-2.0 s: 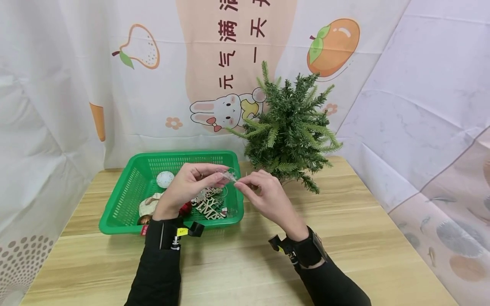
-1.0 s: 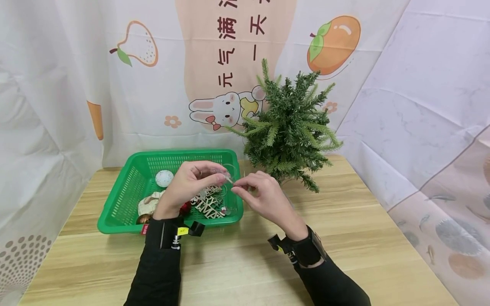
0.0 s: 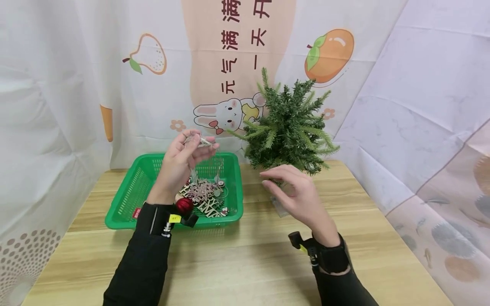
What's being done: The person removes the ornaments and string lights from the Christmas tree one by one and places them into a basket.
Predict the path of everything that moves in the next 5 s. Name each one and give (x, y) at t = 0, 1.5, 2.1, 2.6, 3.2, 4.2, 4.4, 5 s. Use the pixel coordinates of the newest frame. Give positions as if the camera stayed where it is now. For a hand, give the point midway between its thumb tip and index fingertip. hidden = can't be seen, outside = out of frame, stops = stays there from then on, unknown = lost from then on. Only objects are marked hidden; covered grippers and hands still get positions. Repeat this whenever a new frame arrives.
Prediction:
clear string lights with battery box: (204, 153) (234, 143) (236, 145) (237, 143) (236, 128) (243, 106) (245, 104) (248, 101)
left hand: (205, 135) (240, 128) (246, 133) (247, 134) (242, 122) (248, 100) (251, 96) (256, 90)
right hand: (267, 181) (339, 139) (324, 155) (325, 150) (333, 143) (338, 134) (338, 127) (327, 117)

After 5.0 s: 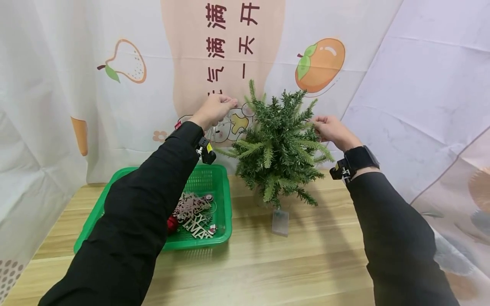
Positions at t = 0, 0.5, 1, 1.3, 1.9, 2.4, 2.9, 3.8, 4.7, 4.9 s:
clear string lights with battery box: (233, 112) (235, 100) (235, 89) (233, 86) (245, 89) (264, 108) (276, 121) (272, 145) (277, 155) (280, 159)
left hand: (241, 101) (243, 84) (243, 67) (242, 62) (252, 69) (263, 89) (269, 106) (268, 127) (267, 156) (270, 155)
right hand: (316, 125) (323, 100) (331, 88) (336, 85) (348, 96) (337, 129) (337, 144) (333, 159) (343, 156) (349, 152)

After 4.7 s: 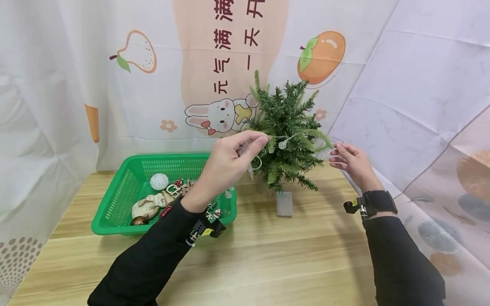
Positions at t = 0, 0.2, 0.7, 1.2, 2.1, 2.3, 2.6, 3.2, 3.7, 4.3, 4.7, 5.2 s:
clear string lights with battery box: (280, 144) (283, 147) (280, 155) (278, 165) (286, 182) (281, 193) (269, 196) (239, 173) (229, 168) (230, 176) (233, 186) (240, 191)
left hand: (273, 141) (275, 140) (269, 152) (267, 174) (276, 184) (273, 187) (264, 185) (203, 156) (160, 151) (164, 151) (181, 153) (218, 171)
right hand: (341, 146) (347, 142) (344, 142) (330, 141) (359, 153) (348, 163) (336, 174) (314, 185) (306, 186) (307, 177) (300, 181) (281, 192)

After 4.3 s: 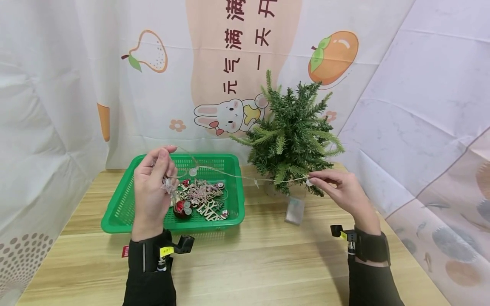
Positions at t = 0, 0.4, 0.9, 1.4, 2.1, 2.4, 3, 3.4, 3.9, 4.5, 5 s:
clear string lights with battery box: (239, 178) (242, 188) (249, 193) (253, 198) (254, 199) (254, 197) (243, 191) (234, 192) (234, 190) (230, 192) (226, 192)
left hand: (173, 151) (190, 153) (227, 173) (253, 196) (260, 201) (257, 196) (238, 179) (222, 172) (221, 171) (219, 170) (223, 172)
right hand: (317, 181) (311, 184) (291, 195) (271, 202) (267, 203) (266, 203) (263, 210) (262, 208) (265, 207) (259, 230) (246, 238)

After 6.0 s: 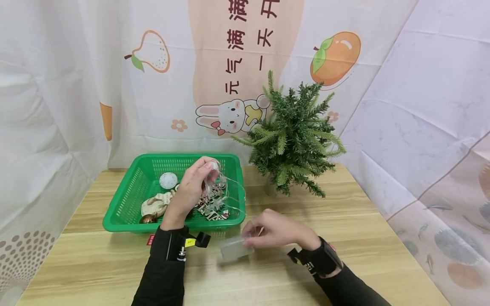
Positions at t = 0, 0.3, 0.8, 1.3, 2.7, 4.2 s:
clear string lights with battery box: (224, 197) (233, 197) (239, 192) (239, 193) (208, 179) (195, 190)
left hand: (218, 169) (225, 172) (238, 177) (242, 175) (220, 158) (209, 179)
right hand: (248, 245) (262, 214) (262, 199) (259, 198) (241, 223) (235, 229)

